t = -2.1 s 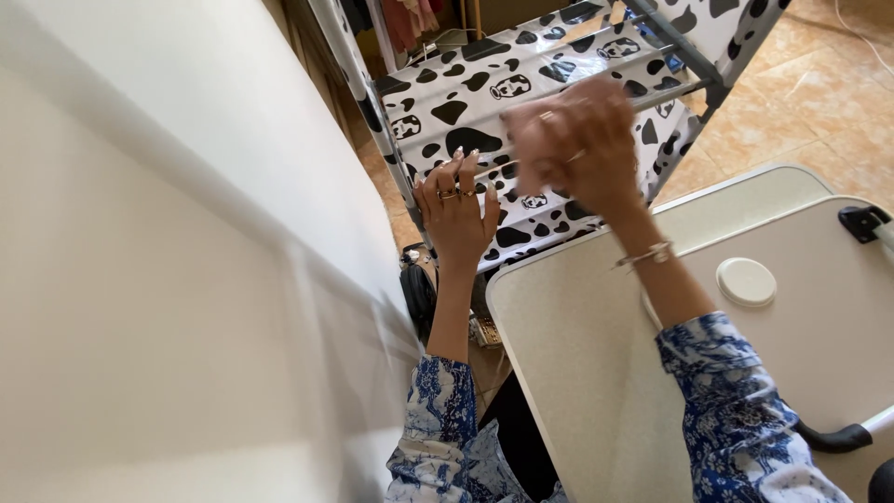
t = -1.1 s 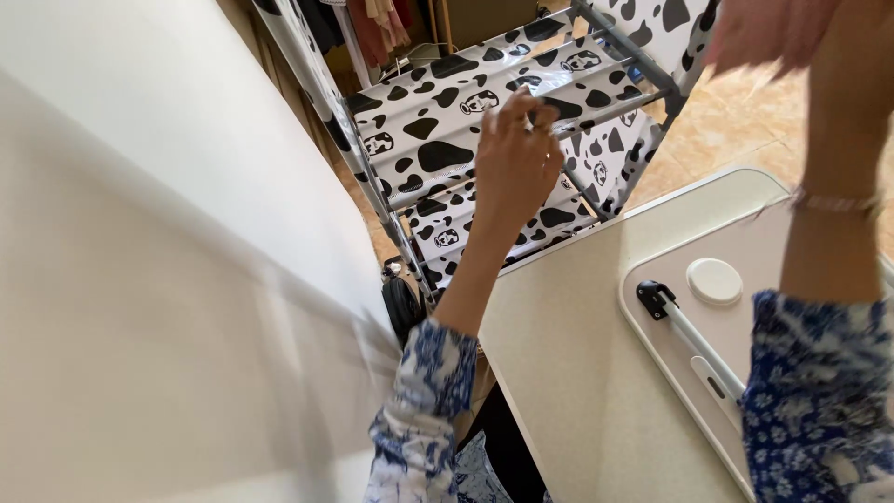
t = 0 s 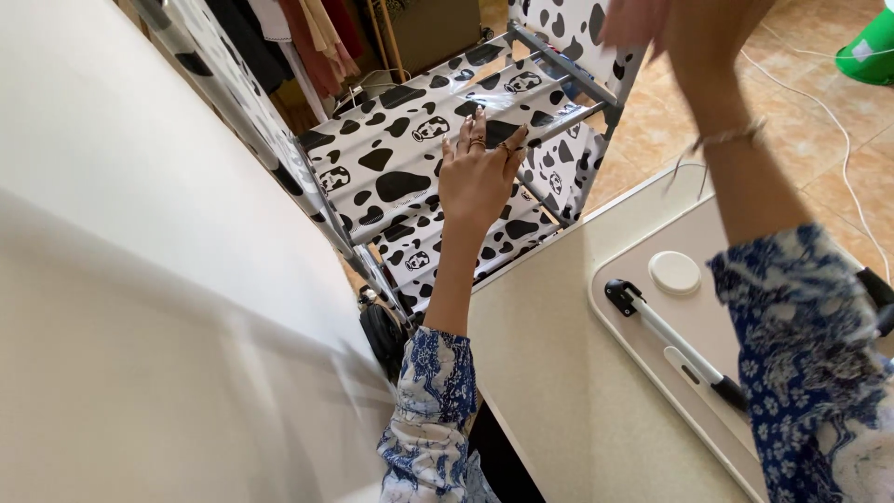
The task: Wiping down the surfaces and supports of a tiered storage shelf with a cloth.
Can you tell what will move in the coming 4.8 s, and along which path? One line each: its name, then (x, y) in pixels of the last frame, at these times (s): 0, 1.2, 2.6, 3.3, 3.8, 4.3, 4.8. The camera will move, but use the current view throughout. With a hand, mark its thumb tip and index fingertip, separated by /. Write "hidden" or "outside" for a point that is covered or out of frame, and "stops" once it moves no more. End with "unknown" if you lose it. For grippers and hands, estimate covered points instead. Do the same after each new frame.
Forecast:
pink cloth: (636, 24) (620, 28) (627, 36) (618, 62) (615, 28) (611, 61) (624, 10)
left hand: (523, 150)/(525, 126) (524, 149)/(526, 126) (550, 121)/(544, 95) (557, 133)/(551, 110) stops
right hand: (652, 21)/(679, 2) (639, 27)/outside (623, 43)/(670, 9) (628, 44)/(667, 13) (637, 17)/outside (624, 40)/(652, 24) (629, 29)/(660, 11)

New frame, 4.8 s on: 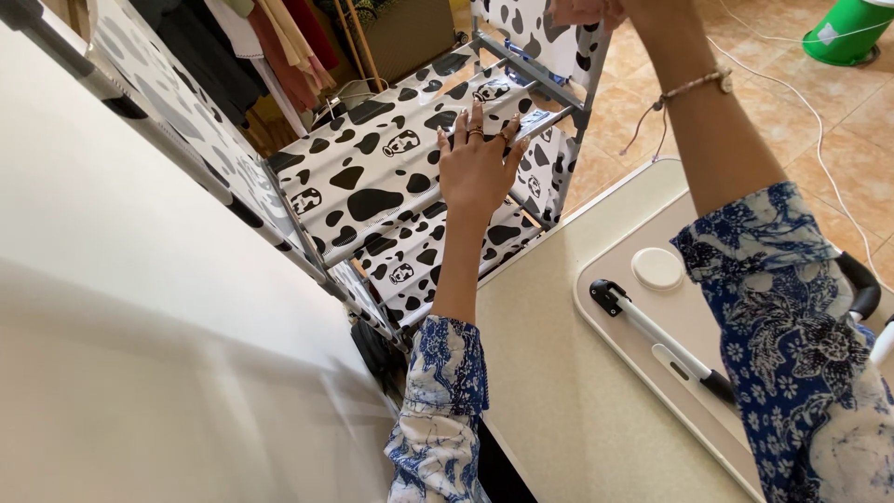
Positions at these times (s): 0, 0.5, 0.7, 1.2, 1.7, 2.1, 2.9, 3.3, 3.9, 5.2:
pink cloth: (581, 13) (574, 28) (567, 55) (572, 158) (528, 70) (543, 116) (522, 78) (492, 83) (488, 85) (334, 181)
left hand: (524, 140)/(517, 118) (525, 142)/(518, 118) (525, 140)/(517, 118) (526, 141)/(517, 118) (527, 141)/(519, 119) (528, 143)/(514, 125) (522, 161)/(466, 105) (519, 162)/(467, 106) (517, 160)/(467, 105) (301, 256)/(241, 257)
right hand: (588, 31)/(617, 12) (579, 27)/(610, 7) (579, 31)/(610, 11) (590, 123)/(616, 98) (547, 73)/(534, 48) (544, 123)/(539, 96) (518, 68)/(516, 29) (517, 96)/(508, 64) (491, 90)/(492, 61) (355, 158)/(353, 137)

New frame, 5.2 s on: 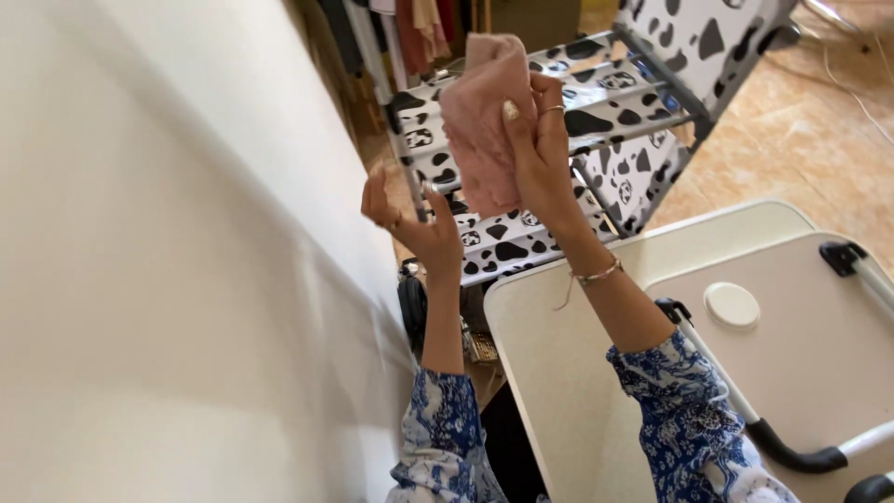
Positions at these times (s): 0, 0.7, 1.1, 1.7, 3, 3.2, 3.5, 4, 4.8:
pink cloth: (483, 123) (404, 133) (359, 94) (341, 104) (355, 109) (342, 95) (386, 108) (357, 111) (367, 134)
left hand: (428, 186)/(380, 172) (419, 172)/(400, 140) (417, 181)/(413, 162) (431, 176)/(424, 181) (433, 172)/(419, 151) (440, 173)/(420, 156) (437, 178)/(413, 156) (425, 173)/(404, 140) (430, 173)/(408, 146)
right hand: (511, 105)/(512, 87) (396, 123)/(412, 109) (344, 60)/(379, 9) (313, 67)/(342, 52) (363, 80)/(398, 27) (325, 46)/(357, 35) (375, 129)/(412, 93) (336, 37)/(368, 60) (355, 52)/(382, 30)

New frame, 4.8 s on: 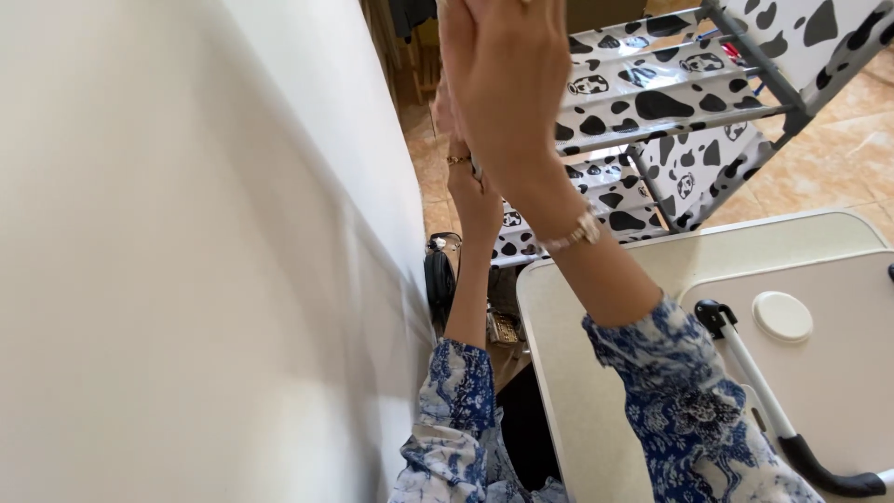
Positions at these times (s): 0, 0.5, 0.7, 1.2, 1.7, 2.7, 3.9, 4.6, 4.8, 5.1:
pink cloth: (444, 98) (467, 120) (531, 121) (494, 140) (454, 59) (449, 22) (472, 10) (446, 72) (447, 27) (443, 37)
left hand: (488, 149)/(469, 117) (476, 164)/(449, 138) (469, 178)/(415, 147) (527, 171)/(509, 130) (497, 71)/(449, 38) (504, 6)/outside outside (484, 91)/(411, 66) (488, 7)/outside (485, 43)/(463, 22)
right hand: (447, 3)/outside (460, 146)/(508, 98) (512, 136)/(522, 113) (677, 154)/(553, 145) (515, 99)/(548, 54) (507, 113)/(538, 73) stops

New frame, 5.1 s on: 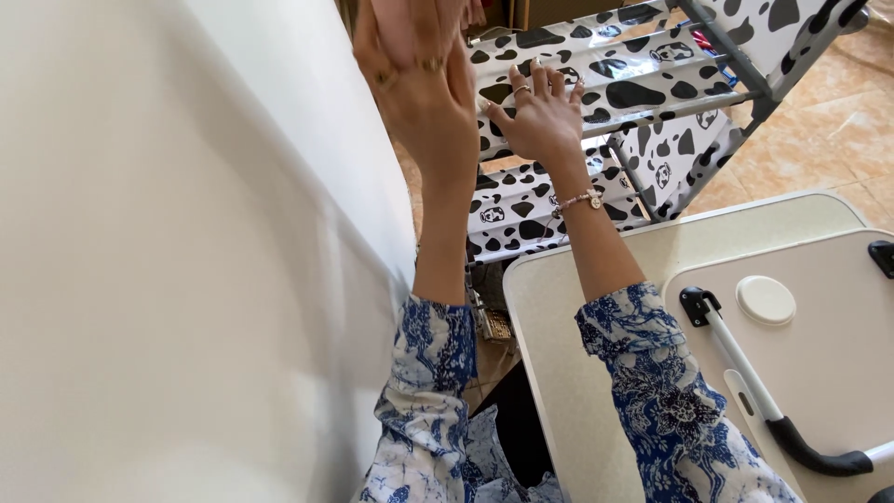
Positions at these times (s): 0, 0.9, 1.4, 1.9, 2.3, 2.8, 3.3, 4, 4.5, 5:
pink cloth: (416, 28) (418, 10) (424, 58) (415, 54) (419, 24) (438, 103) (397, 8) (439, 118) (401, 10) (442, 126)
left hand: (458, 32)/(435, 12) (456, 1)/outside (462, 83)/(426, 51) (462, 60)/(405, 28) (461, 29)/(415, 5) (467, 118)/(431, 84) outside (466, 129)/(431, 95) (460, 10)/outside (467, 139)/(425, 107)

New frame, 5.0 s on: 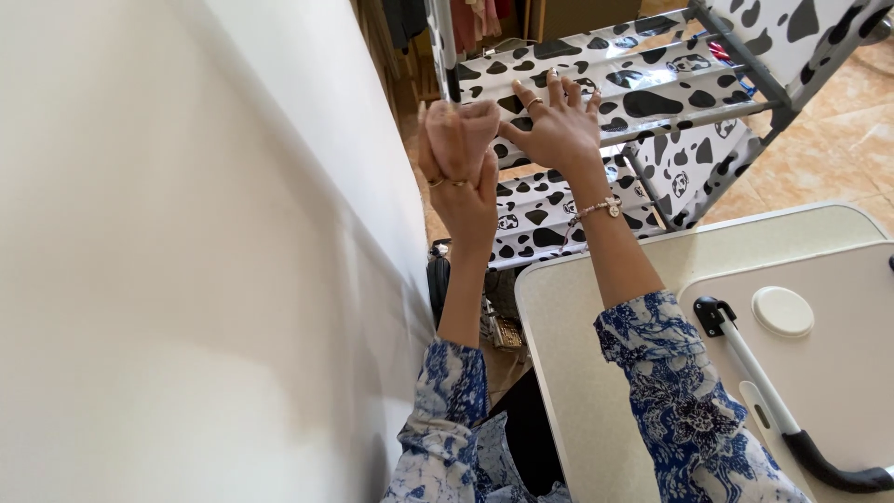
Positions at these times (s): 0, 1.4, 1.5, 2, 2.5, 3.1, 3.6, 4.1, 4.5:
pink cloth: (461, 136) (425, 26) (432, 39) (459, 91) (448, 66) (452, 54) (451, 66) (449, 32) (462, 116)
left hand: (485, 149)/(445, 117) (481, 16)/outside outside (483, 114)/(465, 82) (490, 86)/(442, 50) (484, 84)/(461, 54) (493, 81)/(458, 50) (485, 35)/(463, 16) (488, 130)/(465, 98)

